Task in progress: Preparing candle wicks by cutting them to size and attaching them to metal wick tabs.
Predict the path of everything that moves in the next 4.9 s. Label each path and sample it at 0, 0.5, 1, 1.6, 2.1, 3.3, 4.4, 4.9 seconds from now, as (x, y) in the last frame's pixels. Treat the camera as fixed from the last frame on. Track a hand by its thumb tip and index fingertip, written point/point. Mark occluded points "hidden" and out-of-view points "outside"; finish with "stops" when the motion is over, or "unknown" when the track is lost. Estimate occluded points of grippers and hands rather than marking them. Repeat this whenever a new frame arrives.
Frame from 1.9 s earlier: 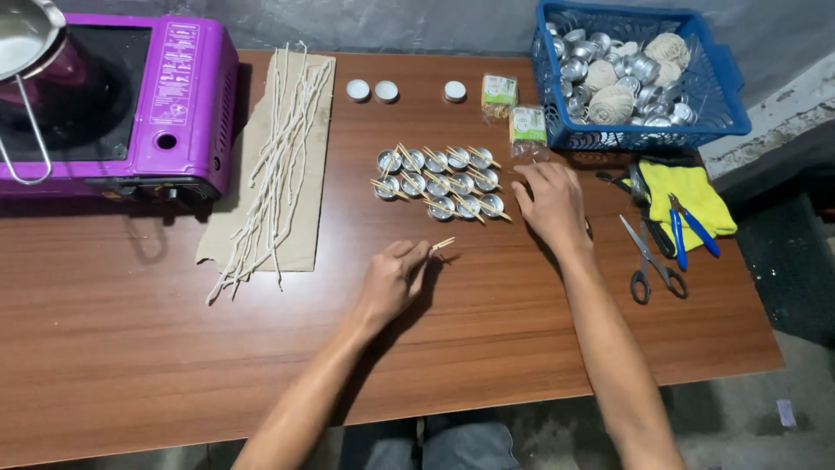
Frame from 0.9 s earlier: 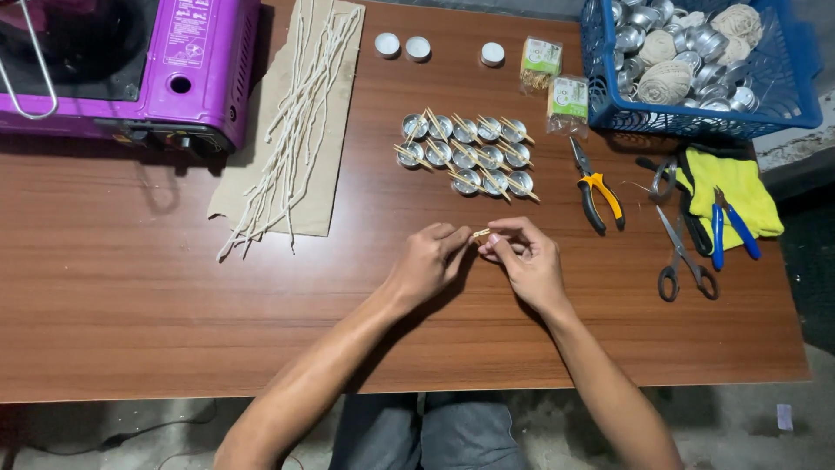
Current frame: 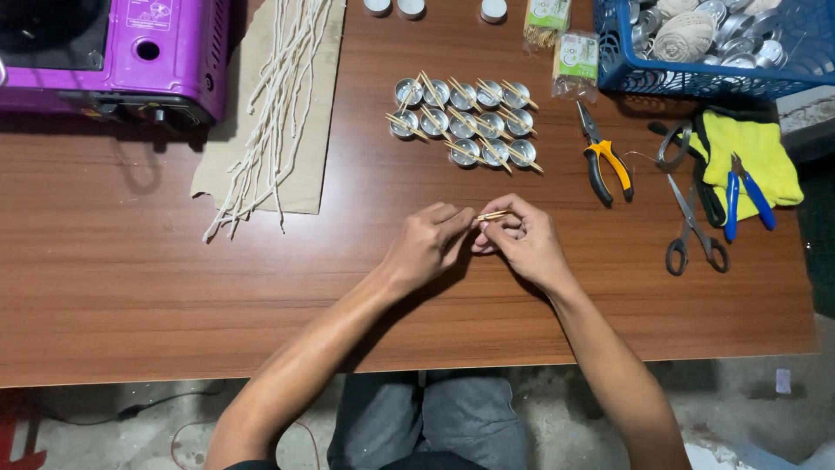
right hand: (483, 225)/(478, 209) (489, 218)/(493, 199) (493, 212)/(492, 200) (493, 215)/(481, 203) (499, 215)/(504, 206) (476, 221)/(473, 200) (475, 222)/(473, 226) (486, 220)/(488, 211)

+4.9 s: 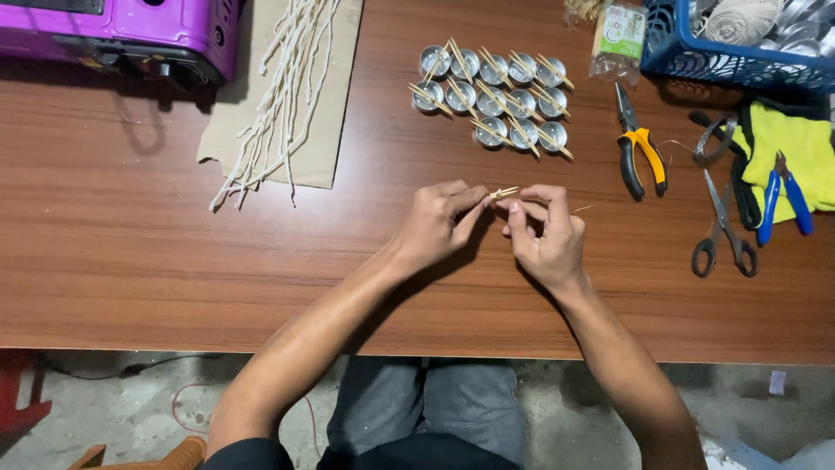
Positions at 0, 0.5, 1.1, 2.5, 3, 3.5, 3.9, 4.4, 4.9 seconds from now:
right hand: (511, 205)/(514, 195) (506, 199)/(505, 188) (505, 207)/(501, 196) (510, 203)/(522, 200) (504, 205)/(501, 190) (503, 203)/(497, 199) (499, 206)/(495, 202) (499, 212)/(495, 197) (509, 202)/(500, 190)

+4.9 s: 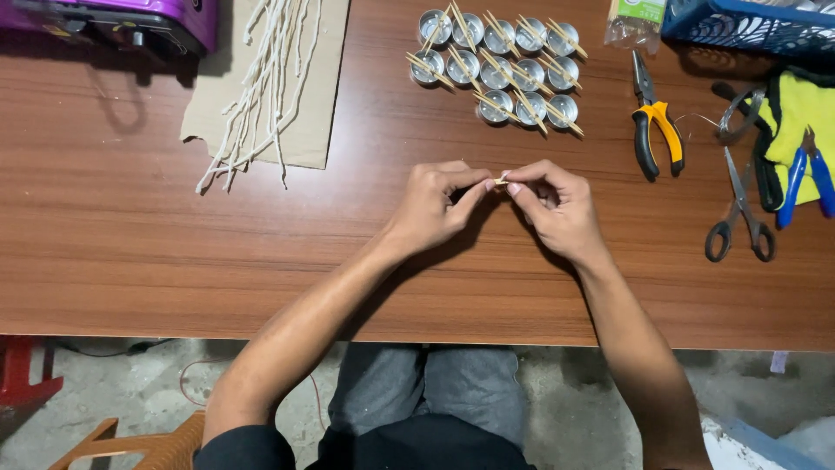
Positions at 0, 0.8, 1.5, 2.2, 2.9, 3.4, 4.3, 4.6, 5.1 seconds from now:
pair of toothpicks with short wick: (500, 180) (502, 181) (499, 180) (497, 179) (495, 176) (497, 182) (514, 208) (504, 187) (507, 188)
left hand: (488, 186)/(503, 178) (491, 188)/(505, 181) (489, 185)/(504, 179) (486, 188)/(501, 180) (484, 183)/(499, 177) (489, 191)/(498, 188) (499, 210)/(516, 204) (488, 191)/(506, 182) (494, 191)/(510, 185)
right hand: (512, 184)/(503, 171) (504, 194)/(503, 172) (502, 191)/(499, 174) (502, 188)/(499, 184) (506, 191)/(507, 186) (519, 191)/(511, 191) (516, 193)/(507, 190) (504, 200)/(500, 190) (500, 191)/(504, 191)

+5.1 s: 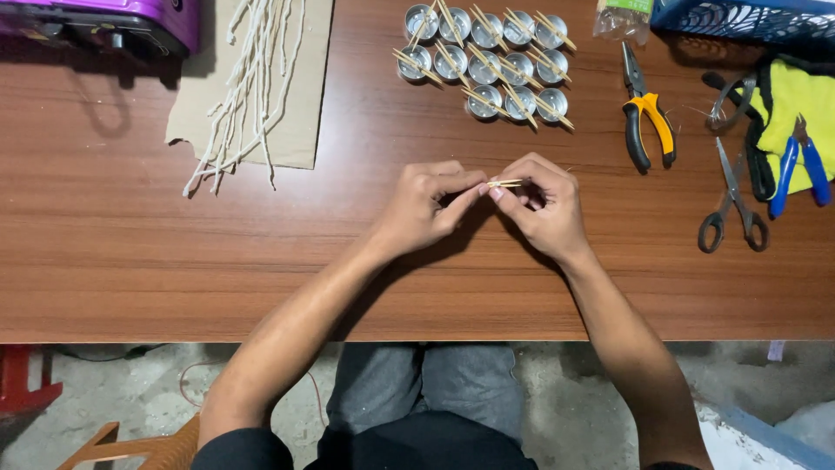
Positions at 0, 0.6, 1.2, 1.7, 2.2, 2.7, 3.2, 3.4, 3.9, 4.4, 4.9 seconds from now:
pair of toothpicks with short wick: (497, 184) (494, 187) (496, 190) (494, 191) (487, 185) stops
thin copper wire strand: (501, 189) (504, 188) (503, 193) (504, 193) (520, 184) (510, 172) (488, 184) (490, 184) (496, 184) (496, 185) (520, 188)
left hand: (484, 187)/(500, 180) (483, 189)/(499, 180) (482, 194)/(498, 185) (482, 194)/(498, 187) (476, 188)/(492, 180) (468, 186)/(482, 181) (474, 190)/(480, 193) (475, 190)/(475, 200) (467, 191)/(473, 182) (466, 194)/(472, 185) (458, 197)/(467, 199)
right hand: (491, 187)/(495, 187) (501, 188)/(490, 179) (492, 197)/(486, 178) (496, 195)/(491, 163) (519, 189)/(519, 177) (493, 191)/(512, 164) (486, 186)/(476, 182) (489, 186)/(480, 183) (493, 184)/(488, 183) (491, 186)/(486, 183) (524, 190)/(519, 181)

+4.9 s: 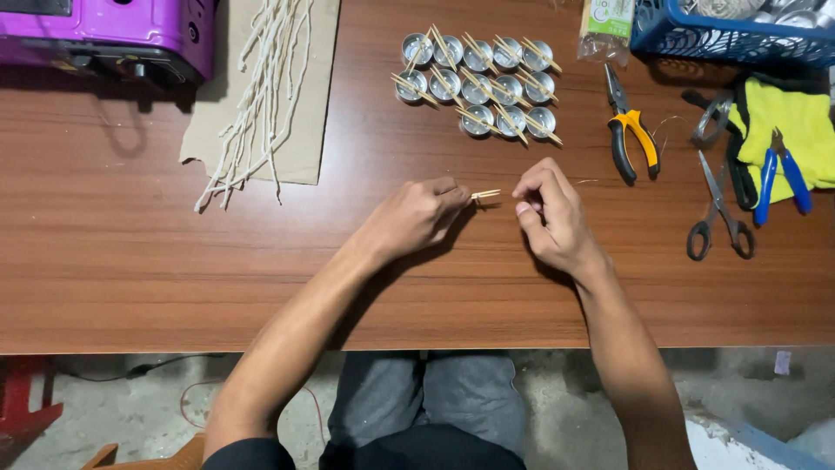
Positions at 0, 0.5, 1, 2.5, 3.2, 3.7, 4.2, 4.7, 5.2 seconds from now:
pair of toothpicks with short wick: (479, 195) (490, 211) (483, 200) (502, 215) (496, 209) (495, 211) (499, 208) stops
thin copper wire strand: (515, 198) (512, 199) (508, 206) (505, 207) (504, 210) (501, 214) (503, 211) stops
left hand: (456, 208)/(465, 210) (474, 222)/(484, 219) (466, 213)/(469, 209) (477, 219)/(487, 211) (472, 216)/(486, 210) (478, 221)/(497, 211) (479, 217)/(491, 214) (477, 213)/(490, 209) (477, 211)/(484, 209)
right hand: (519, 201)/(515, 192) (514, 200)/(508, 197) (510, 214)/(528, 213) (506, 208)/(500, 209) (499, 220)/(496, 209) (492, 215)/(496, 213) (494, 215)/(499, 209) (496, 212)/(496, 206) (497, 207)/(494, 204)

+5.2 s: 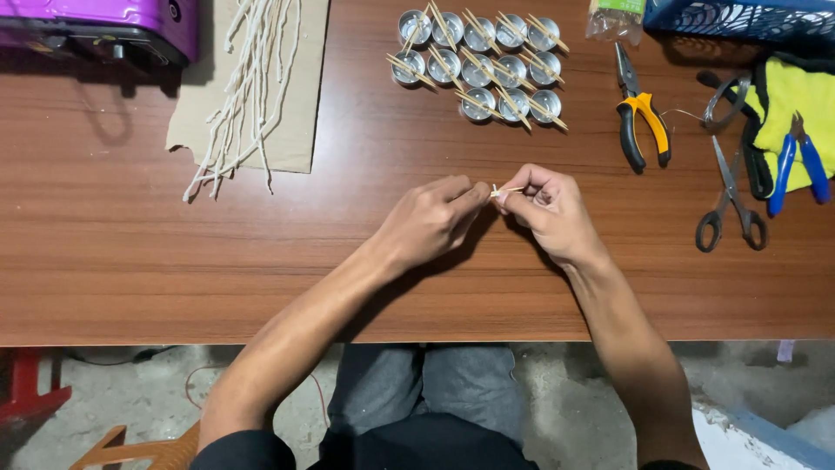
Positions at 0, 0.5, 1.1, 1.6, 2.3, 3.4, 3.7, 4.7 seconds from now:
pair of toothpicks with short wick: (497, 193) (490, 186) (486, 190) (495, 217) (483, 179) (475, 170) (486, 183) (490, 205)
thin copper wire strand: (504, 197) (497, 195) (500, 199) (502, 196) (492, 195) (484, 192) (490, 197) (510, 188)
left hand: (475, 203)/(482, 200) (470, 196)/(470, 198) (467, 200)/(470, 198) (481, 221)/(482, 229) (465, 194)/(472, 195) (459, 183)/(471, 180) (462, 191)/(471, 193) (475, 213)/(474, 214)
right hand: (497, 197)/(494, 194) (491, 199)/(496, 164) (504, 197)/(506, 199) (502, 199)/(502, 197) (499, 200)/(488, 198) (489, 194)/(481, 196) (489, 200)/(517, 230) (515, 187)/(508, 182)

